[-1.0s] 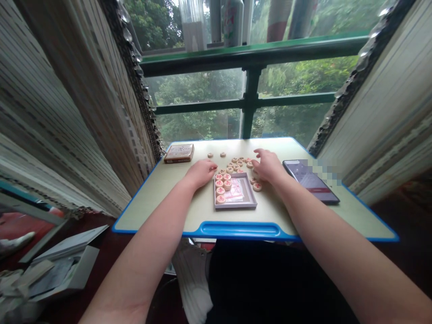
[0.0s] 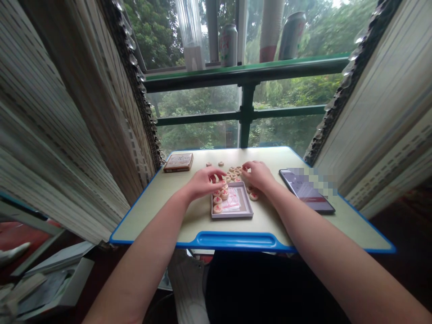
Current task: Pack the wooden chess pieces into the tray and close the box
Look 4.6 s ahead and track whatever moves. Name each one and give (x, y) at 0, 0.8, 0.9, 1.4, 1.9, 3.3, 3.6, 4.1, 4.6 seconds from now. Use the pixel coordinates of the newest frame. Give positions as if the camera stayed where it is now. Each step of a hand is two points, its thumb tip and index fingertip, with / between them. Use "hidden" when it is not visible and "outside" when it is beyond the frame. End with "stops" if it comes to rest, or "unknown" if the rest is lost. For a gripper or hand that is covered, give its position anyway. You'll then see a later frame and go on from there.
round wooden chess piece with red character: (244, 171) (224, 175) (223, 174) (224, 172) (228, 169) (227, 173) (229, 173) (229, 201) (229, 201)
round wooden chess piece with red character: (222, 178) (219, 176) (219, 175) (221, 173) (225, 172) (225, 174) (227, 175) (232, 200) (233, 200)
left hand: (224, 185)/(226, 177) (225, 181)/(227, 172) (223, 179)/(224, 169) (225, 178)/(221, 166) (229, 177)/(227, 167) (223, 174)/(225, 165) (217, 174)/(225, 163) (217, 174)/(218, 174) (217, 172)/(218, 174)
right hand: (242, 170)/(242, 168) (223, 178)/(224, 174) (223, 178)/(224, 173) (224, 175)/(226, 170) (229, 168)/(231, 164) (227, 176)/(225, 174) (229, 177)/(229, 173) (233, 206)/(231, 205) (233, 205)/(231, 203)

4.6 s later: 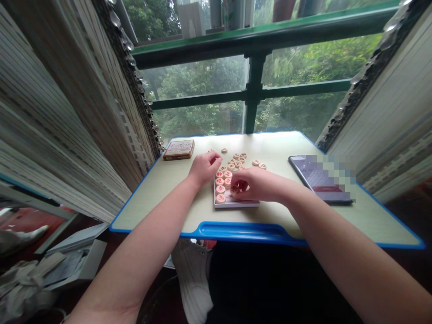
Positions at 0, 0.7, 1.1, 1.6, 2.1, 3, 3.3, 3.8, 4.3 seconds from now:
round wooden chess piece with red character: (238, 189) (238, 189) (237, 188) (239, 190) (236, 189) (231, 188) (229, 189) stops
left hand: (220, 159)/(221, 162) (222, 157)/(220, 166) (222, 156)/(219, 166) (222, 156)/(218, 167) (222, 157)/(216, 169) stops
right hand: (238, 194)/(236, 193) (241, 193)/(240, 190) (237, 193)/(236, 190) (243, 193)/(243, 191) (240, 193)/(241, 190) (234, 194)/(234, 190) (230, 193)/(232, 190) (229, 193)/(230, 193) (229, 194)/(227, 186)

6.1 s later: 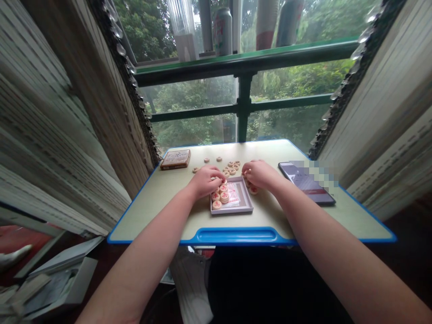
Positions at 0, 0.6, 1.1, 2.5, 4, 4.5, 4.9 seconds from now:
round wooden chess piece with red character: (245, 172) (241, 165) (229, 171) (226, 167) (234, 203) stops
left hand: (219, 179)/(226, 181) (216, 169)/(222, 170) (230, 174)/(229, 175) (229, 173)/(227, 165) (221, 171)/(221, 174) stops
right hand: (246, 172)/(242, 173) (242, 170)/(238, 165) (228, 178)/(223, 154) (226, 171)/(226, 165) (239, 204)/(235, 200) (242, 204)/(234, 204) (238, 203)/(237, 202)

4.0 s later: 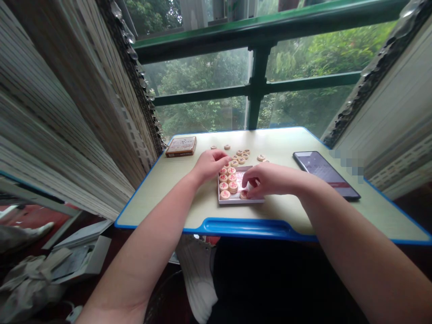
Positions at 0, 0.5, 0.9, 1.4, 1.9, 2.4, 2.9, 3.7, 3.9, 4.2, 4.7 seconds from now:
round wooden chess piece with red character: (244, 193) (243, 195) (240, 195) (237, 196) stops
right hand: (249, 195)/(244, 190) (253, 195)/(244, 194) (248, 194)/(246, 193) (246, 197)/(244, 197) (243, 194)/(245, 195) (239, 192)/(247, 196) (241, 194)/(245, 198) (243, 196)/(236, 197) stops

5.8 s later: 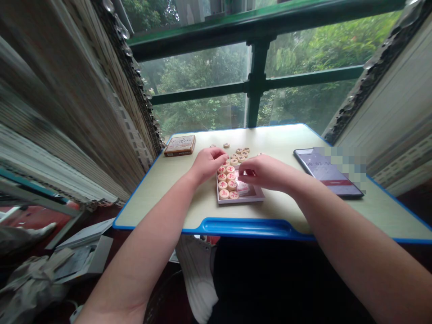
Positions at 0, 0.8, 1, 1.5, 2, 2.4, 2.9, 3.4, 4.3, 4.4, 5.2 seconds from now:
round wooden chess piece with red character: hidden (267, 181) (265, 181) (261, 172) (244, 177) (248, 180) (247, 183) (244, 185) (235, 193) stops
left hand: (228, 156)/(228, 159) (223, 158)/(221, 165) stops
right hand: (241, 176)/(243, 179) (262, 172)/(259, 176) (265, 179)/(263, 181) (264, 176)/(256, 169) (248, 180)/(241, 176) (253, 182)/(250, 182) (253, 187)/(244, 182) (248, 188)/(246, 185) (242, 194)/(237, 190) stops

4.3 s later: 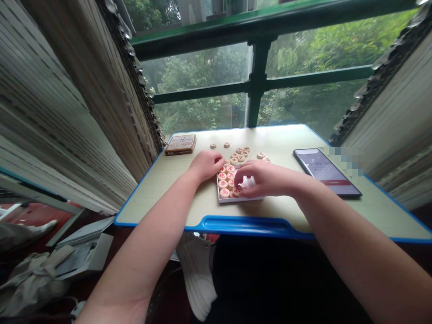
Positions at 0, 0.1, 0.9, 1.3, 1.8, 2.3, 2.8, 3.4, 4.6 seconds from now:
left hand: (223, 160)/(223, 164) (223, 160)/(223, 164) (224, 160)/(223, 164) (224, 160)/(222, 164) (222, 156)/(221, 163) (226, 157)/(226, 162) (212, 143)/(200, 130) (232, 148)/(223, 136) (210, 150)/(215, 147)
right hand: (242, 193)/(238, 189) (242, 194)/(237, 190) (244, 192)/(240, 191) (245, 184)/(241, 185) (247, 163)/(243, 164) (259, 152)/(257, 149) (250, 153)/(248, 146) (265, 150)/(256, 147) (251, 149)/(248, 149)

